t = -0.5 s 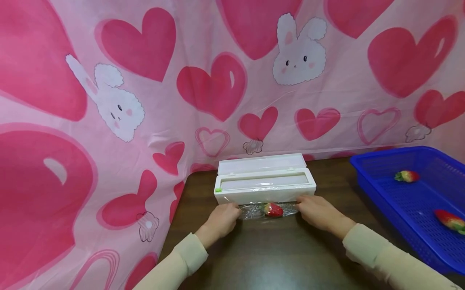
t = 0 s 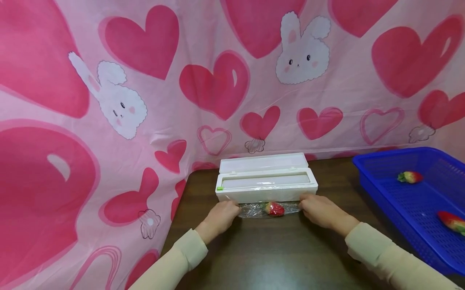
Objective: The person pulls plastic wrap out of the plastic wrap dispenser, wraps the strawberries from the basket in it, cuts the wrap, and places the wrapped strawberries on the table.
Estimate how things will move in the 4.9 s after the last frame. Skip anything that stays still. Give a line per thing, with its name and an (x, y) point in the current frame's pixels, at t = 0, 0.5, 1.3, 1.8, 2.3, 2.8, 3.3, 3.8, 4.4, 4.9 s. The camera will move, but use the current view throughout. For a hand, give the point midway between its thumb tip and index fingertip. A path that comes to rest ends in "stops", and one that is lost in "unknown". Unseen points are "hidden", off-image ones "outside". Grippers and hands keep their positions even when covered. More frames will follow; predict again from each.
red strawberry with green leaves: (275, 209) (277, 213) (282, 232) (283, 232) (281, 225) (281, 221) (281, 220) (280, 220) (280, 220) (283, 223)
clear plastic wrap sheet: (262, 210) (264, 214) (273, 223) (275, 223) (271, 224) stops
left hand: (236, 216) (234, 221) (236, 240) (236, 236) (235, 227) (235, 222) (243, 229) (249, 231) (241, 226) (240, 227)
right hand: (304, 214) (309, 221) (321, 239) (323, 236) (319, 224) (314, 214) (310, 220) (308, 228) (314, 226) (318, 226)

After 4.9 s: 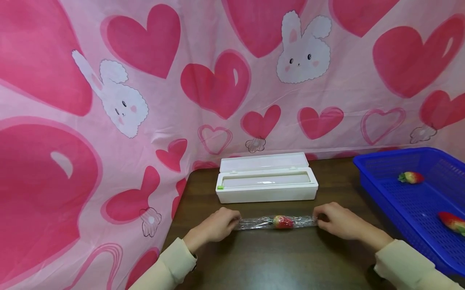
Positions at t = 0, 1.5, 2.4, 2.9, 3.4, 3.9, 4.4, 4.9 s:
red strawberry with green leaves: (283, 222) (282, 218) (277, 217) (277, 214) stops
clear plastic wrap sheet: (270, 222) (270, 218) (269, 217) (267, 214) (267, 215) (265, 211) stops
left hand: (239, 226) (239, 225) (265, 223) (271, 216) (271, 218) (275, 210) stops
right hand: (317, 226) (302, 218) (281, 222) (278, 220) (276, 220) (275, 218) (274, 217) (277, 215)

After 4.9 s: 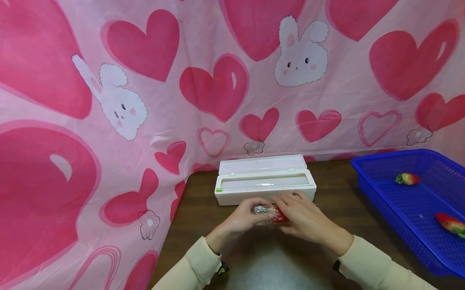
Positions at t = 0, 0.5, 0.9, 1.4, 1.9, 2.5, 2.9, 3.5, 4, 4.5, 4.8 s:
red strawberry with green leaves: (275, 214) (276, 214) (272, 211) (274, 212) (275, 214) (275, 215) (276, 217) (277, 220) stops
clear plastic wrap sheet: (265, 210) (266, 211) (271, 210) (270, 212) (271, 212) (270, 212) (270, 213) (273, 218) (272, 221) stops
left hand: (275, 214) (274, 215) (269, 212) (269, 215) (271, 214) (272, 214) (274, 212) (275, 217) (278, 225) (278, 228) (279, 229)
right hand: (276, 216) (278, 219) (282, 211) (280, 215) (277, 214) (279, 214) (279, 223) (279, 227) (280, 229) stops

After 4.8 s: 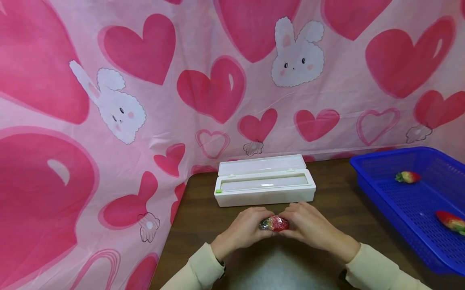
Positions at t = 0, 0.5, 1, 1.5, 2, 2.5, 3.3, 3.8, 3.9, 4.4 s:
red strawberry with green leaves: (276, 224) (277, 225) (279, 222) (305, 211) (330, 208) (343, 208) (344, 209) (338, 207) hidden hidden
clear plastic wrap sheet: (272, 223) (274, 225) (276, 223) (298, 211) (324, 208) (338, 206) (339, 207) (330, 205) (322, 204) (322, 204)
green slide cutter: (219, 192) (219, 192) (219, 192) (219, 192) (222, 192) (256, 189) (311, 185) stops
left hand: (279, 229) (280, 232) (279, 227) (240, 202) (222, 201) (254, 198) (307, 194) (250, 193) (245, 194) (241, 194)
right hand: (279, 231) (282, 234) (284, 230) (307, 218) (334, 218) (346, 217) (352, 219) (340, 212) (327, 204) (296, 195)

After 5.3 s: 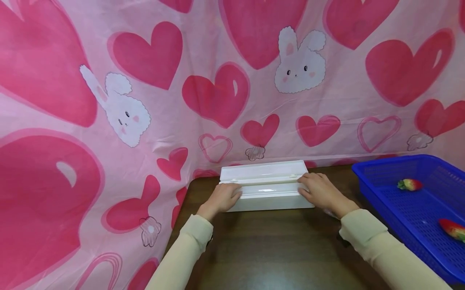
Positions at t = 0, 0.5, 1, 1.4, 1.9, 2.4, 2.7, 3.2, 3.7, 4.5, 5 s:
clear plastic wrap sheet: hidden (266, 186) (266, 185) (266, 184) (266, 182) (266, 180) (265, 181) (266, 190) (269, 213) (271, 232) (273, 239)
left hand: (242, 193) (233, 190) (232, 188) (231, 185) (232, 184) (227, 183) (223, 184) (217, 193) (219, 230) (231, 269) (232, 286)
right hand: (299, 188) (299, 186) (301, 183) (302, 181) (301, 177) (306, 178) (309, 178) (320, 188) (328, 229) (315, 267) (328, 289)

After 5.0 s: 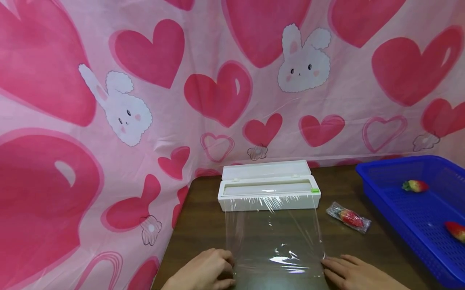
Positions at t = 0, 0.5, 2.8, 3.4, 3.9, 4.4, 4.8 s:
long red strawberry with green leaves: (456, 231) (456, 231) (456, 231) (423, 201) (402, 182) (310, 205) (284, 214)
left hand: (233, 287) (256, 245) (239, 237) (239, 238) (242, 231) (275, 216) (280, 219)
right hand: outside (295, 245) unknown

